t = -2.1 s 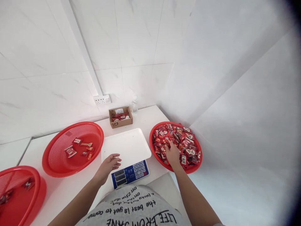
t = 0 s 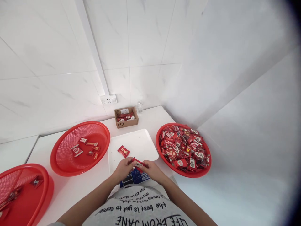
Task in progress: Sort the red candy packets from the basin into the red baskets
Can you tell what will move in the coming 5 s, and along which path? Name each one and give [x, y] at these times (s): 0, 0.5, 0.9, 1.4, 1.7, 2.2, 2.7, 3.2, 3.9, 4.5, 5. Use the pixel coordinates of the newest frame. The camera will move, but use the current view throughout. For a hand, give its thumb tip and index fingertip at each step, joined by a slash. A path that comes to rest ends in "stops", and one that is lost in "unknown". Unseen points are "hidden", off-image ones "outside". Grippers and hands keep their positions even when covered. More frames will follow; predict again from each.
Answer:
red packet with white rectangular label: [138, 164] [138, 144] [138, 144] [136, 144] [131, 143] stops
red packet with gold pattern: hidden hidden hidden [156, 149] [142, 148] [142, 148] [142, 148] [142, 148] [142, 148] [146, 155] [134, 154]
red packet with white dots: hidden hidden hidden hidden hidden hidden [155, 144] [135, 155] hidden hidden hidden
left hand: [138, 161]/[137, 166] [125, 155]/[126, 149] [126, 156]/[130, 152] [134, 152]/[136, 145] [129, 154]/[128, 145] [135, 160]/[138, 151] [132, 162]/[133, 152] [132, 161]/[130, 149] [138, 154]/[138, 144] [146, 156]/[145, 146] [135, 152]/[130, 142]
right hand: [139, 166]/[140, 171] [156, 155]/[154, 149] [172, 154]/[172, 147] [160, 148]/[159, 143] [166, 150]/[166, 144] [169, 147]/[168, 141] [155, 144]/[154, 141] [141, 155]/[140, 147] [164, 152]/[164, 148] [165, 153]/[164, 150] [165, 153]/[164, 150]

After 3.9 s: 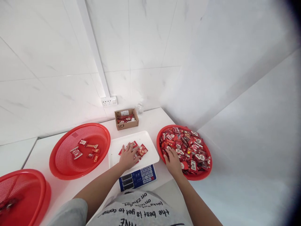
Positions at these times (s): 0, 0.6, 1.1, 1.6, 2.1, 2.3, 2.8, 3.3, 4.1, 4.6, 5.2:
red packet with gold label: hidden [122, 153] [119, 151] [123, 150] [126, 149] [126, 149] [126, 149] [127, 149] [120, 155] hidden hidden
red packet with white rectangular label: [134, 145] [131, 146] [132, 146] [134, 154] [134, 154] [134, 154] [134, 152] [133, 150] [133, 147] [140, 150] [136, 153]
red packet with gold pattern: [142, 150] [147, 158] [134, 156] [131, 164] [130, 162] [130, 162] [130, 162] [130, 162] [130, 162] [133, 157] [130, 159]
left hand: [139, 156]/[138, 147] [147, 158]/[145, 148] [136, 154]/[131, 144] [134, 160]/[136, 151] [125, 158]/[120, 149] [125, 161]/[122, 152] [125, 164]/[129, 156] [125, 158]/[126, 149] [120, 157]/[121, 152] [130, 161]/[129, 152] [127, 160]/[128, 153]
right hand: [165, 154]/[164, 150] [166, 155]/[165, 152] [166, 155]/[165, 152] [166, 155]/[165, 152] [166, 156]/[165, 152] [166, 156]/[165, 153] [134, 156]/[131, 151] [134, 154]/[129, 148] [134, 153]/[134, 145] [138, 153]/[140, 151] [134, 156]/[134, 154]

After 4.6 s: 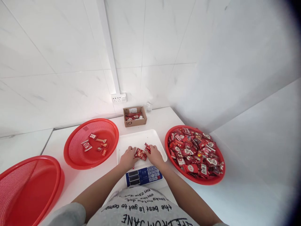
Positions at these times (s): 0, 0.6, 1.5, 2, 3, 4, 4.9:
small red plastic basket: [91, 143] [91, 143] [91, 143] [87, 157] [92, 139] [91, 134] [91, 134]
red packet with white rectangular label: [148, 148] [144, 151] [93, 131] stops
red packet with gold pattern: [141, 154] [138, 156] [137, 141] [137, 141] [137, 141] [146, 149] [103, 131]
red packet with white dots: hidden [141, 163] [141, 163] [141, 163] [141, 163] hidden [106, 134]
left hand: [138, 158]/[137, 149] [135, 157]/[136, 150] [108, 145]/[101, 138] [61, 164]/[59, 162] [96, 159]/[98, 156] [145, 151]/[146, 146] [106, 134]/[99, 126]
right hand: [146, 151]/[147, 149] [142, 154]/[141, 151] [151, 152]/[153, 143] [179, 153]/[180, 147] [178, 157]/[179, 151] stops

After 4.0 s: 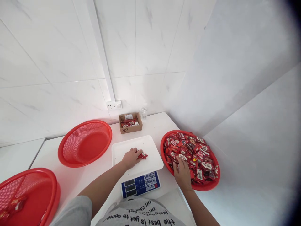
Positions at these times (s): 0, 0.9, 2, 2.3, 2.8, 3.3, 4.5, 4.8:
red packet with gold pattern: [142, 156] [97, 139] [82, 156] stops
small orange-red candy packet: hidden hidden [175, 149] [145, 153] [137, 154] stops
dark red candy packet: hidden hidden hidden [150, 160] [141, 162] [132, 166] [136, 164] [137, 163]
left hand: [142, 158]/[143, 152] [101, 142]/[94, 134] [128, 167]/[128, 157] [134, 166]/[134, 156] [140, 172]/[143, 161] [130, 169]/[134, 166] [136, 171]/[135, 159] [138, 170]/[137, 157]
right hand: [174, 163]/[175, 156] [175, 163]/[175, 157] [178, 150]/[177, 151] [151, 150]/[149, 148] [166, 144]/[167, 140] [170, 142]/[170, 142] [164, 151]/[165, 143] [148, 157]/[147, 149]

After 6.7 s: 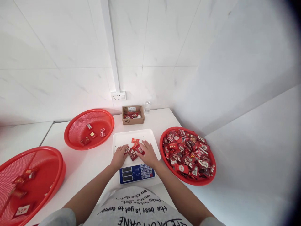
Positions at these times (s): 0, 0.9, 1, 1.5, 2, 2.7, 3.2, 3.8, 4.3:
crimson packet with white label: [140, 150] [138, 152] [138, 152] [138, 152] [138, 152] [138, 152] [137, 152] [133, 149] [136, 150]
left hand: [126, 153]/[129, 145] [138, 150]/[138, 139] [133, 145]/[132, 136] [127, 151]/[126, 145] [130, 155]/[128, 147] [126, 159]/[130, 151] [128, 159]/[132, 151] [126, 152]/[128, 147] [125, 148]/[129, 143]
right hand: [137, 153]/[138, 143] [156, 156]/[158, 149] [156, 155]/[158, 149] [156, 157]/[156, 151] [156, 160]/[154, 154] [157, 158]/[156, 153] [135, 155]/[135, 147] [137, 151]/[134, 145] [137, 155]/[136, 148]

